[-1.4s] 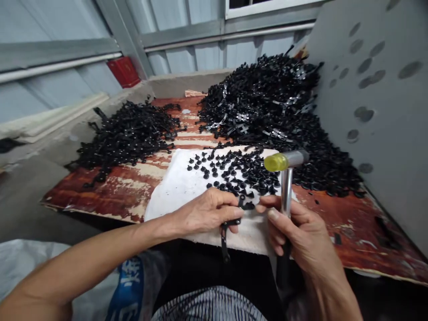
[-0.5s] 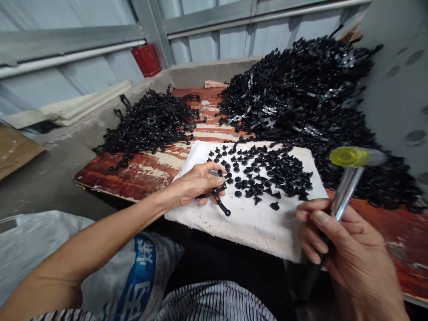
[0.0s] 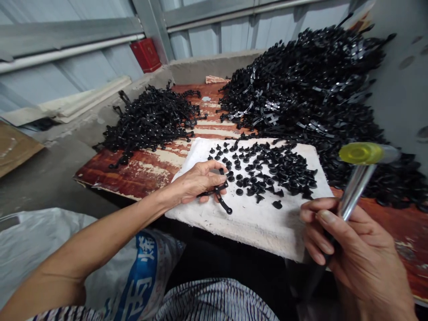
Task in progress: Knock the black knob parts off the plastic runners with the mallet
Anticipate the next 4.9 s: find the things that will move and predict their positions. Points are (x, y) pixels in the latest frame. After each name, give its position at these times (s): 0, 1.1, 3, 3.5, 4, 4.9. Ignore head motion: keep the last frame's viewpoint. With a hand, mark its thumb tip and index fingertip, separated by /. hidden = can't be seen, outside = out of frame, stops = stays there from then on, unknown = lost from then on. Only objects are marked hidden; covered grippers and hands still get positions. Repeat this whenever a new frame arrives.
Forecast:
mallet with yellow tip and black handle: (344, 212) (344, 212) (277, 170) (257, 185) (253, 195) (296, 209)
black cross-shaped plastic runner: (217, 189) (216, 189) (212, 191) (212, 191) (211, 213) (220, 188)
left hand: (231, 179)/(226, 172) (235, 178)/(227, 172) (224, 180)/(219, 188) (223, 182)/(218, 190) (232, 207)/(219, 213) (230, 183)/(218, 182)
right hand: (315, 210)/(315, 207) (315, 210)/(315, 208) (281, 198)/(258, 162) (271, 205)/(247, 176) (237, 191)/(245, 198) (279, 198)/(283, 211)

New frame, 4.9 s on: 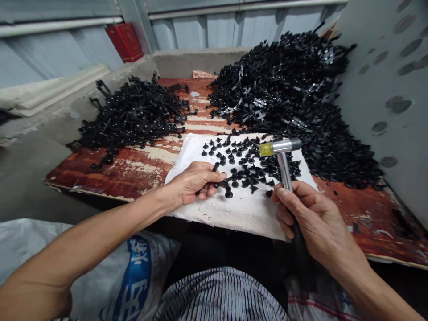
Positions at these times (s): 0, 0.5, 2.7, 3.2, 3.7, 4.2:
mallet with yellow tip and black handle: (290, 194) (291, 193) (284, 190) (268, 194) (268, 193) hidden
right hand: (275, 186)/(277, 198) (278, 188)/(278, 198) (300, 218)/(280, 181) (287, 216)/(263, 188) (294, 221)/(268, 186) unknown

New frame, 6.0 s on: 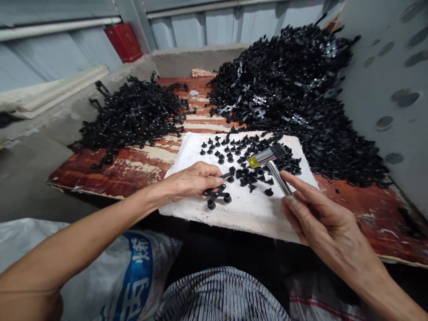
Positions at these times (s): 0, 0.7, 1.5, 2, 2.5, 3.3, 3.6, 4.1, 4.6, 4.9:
mallet with yellow tip and black handle: (289, 195) (281, 191) (272, 186) (285, 183) (277, 191) (269, 191) (290, 188) (291, 187) (290, 188) (284, 189)
black cross-shaped plastic runner: (217, 191) (217, 192) (216, 191) (216, 193) (217, 194) (226, 193) (220, 183) (221, 181) (220, 181) (217, 181)
left hand: (227, 182)/(220, 190) (227, 184)/(221, 191) (223, 185)/(220, 189) (222, 186)/(219, 190) (228, 187)/(219, 193) (239, 183)/(232, 192) (230, 176)/(227, 182) (230, 173)/(227, 180) (230, 173)/(226, 180) (227, 174)/(223, 181)

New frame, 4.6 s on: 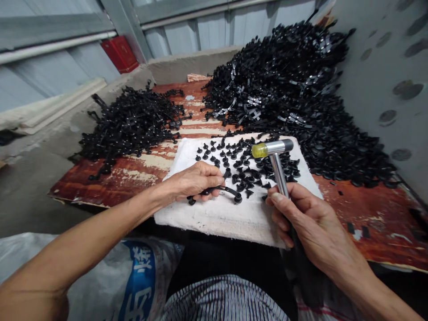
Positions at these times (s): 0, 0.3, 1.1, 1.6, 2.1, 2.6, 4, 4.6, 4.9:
mallet with yellow tip and black handle: (285, 194) (280, 196) (257, 183) (267, 186) (298, 179) (303, 179) (300, 189) (300, 185) (299, 184)
black cross-shaped plastic runner: hidden hidden hidden hidden hidden (202, 126) (179, 170) (182, 168) (183, 168)
left hand: (224, 179)/(220, 187) (222, 180)/(217, 188) (224, 182)/(214, 188) (225, 181)/(214, 187) (211, 116)/(209, 118) (211, 127)/(209, 122) (188, 161)/(186, 150) stops
right hand: (269, 191)/(269, 201) (274, 196)/(264, 189) (275, 194)/(248, 165) (270, 193)/(254, 173) (299, 173)/(288, 161) (304, 175)/(292, 162) (289, 185)/(293, 165) stops

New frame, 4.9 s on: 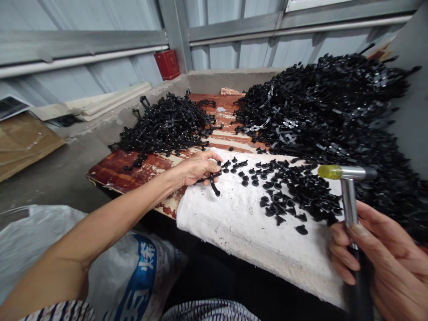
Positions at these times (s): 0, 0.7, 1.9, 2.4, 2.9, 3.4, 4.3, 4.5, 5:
mallet with yellow tip and black handle: (352, 226) (334, 223) (248, 174) (257, 166) (263, 180) (286, 195) (300, 204) (299, 204) (282, 193)
black cross-shaped plastic runner: (212, 177) (210, 178) (209, 177) (214, 187) (219, 183) (216, 167) stops
left hand: (219, 170)/(221, 160) (220, 172)/(220, 165) (218, 173)/(217, 172) (230, 182)/(227, 174) (235, 177)/(227, 178) (224, 165)/(220, 164) (225, 166)/(222, 165) (225, 166)/(222, 165) (225, 166)/(218, 161)
right hand: (340, 223)/(343, 201) (327, 223)/(322, 200) (260, 182)/(241, 160) (242, 171)/(242, 168) (241, 171)/(251, 174) (269, 183)/(271, 196) (285, 198)/(286, 204) (285, 197)/(286, 204) (277, 195)/(268, 174)

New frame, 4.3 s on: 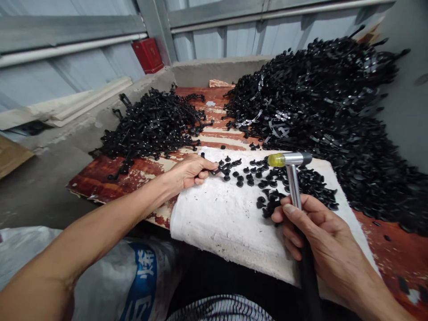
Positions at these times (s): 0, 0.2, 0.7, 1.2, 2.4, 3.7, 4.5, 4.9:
mallet with yellow tip and black handle: (298, 208) (297, 208) (279, 196) hidden (311, 212) (302, 211) (264, 182) (279, 176)
black cross-shaped plastic runner: (210, 169) (210, 170) (210, 169) (210, 170) (226, 190) stops
left hand: (218, 167)/(215, 168) (218, 168)/(214, 167) (217, 168)/(209, 163) (218, 168)/(211, 163) (231, 178)/(227, 183) (229, 178)/(224, 184) stops
right hand: (283, 203)/(283, 207) (282, 202)/(283, 206) (274, 200)/(263, 176) unknown

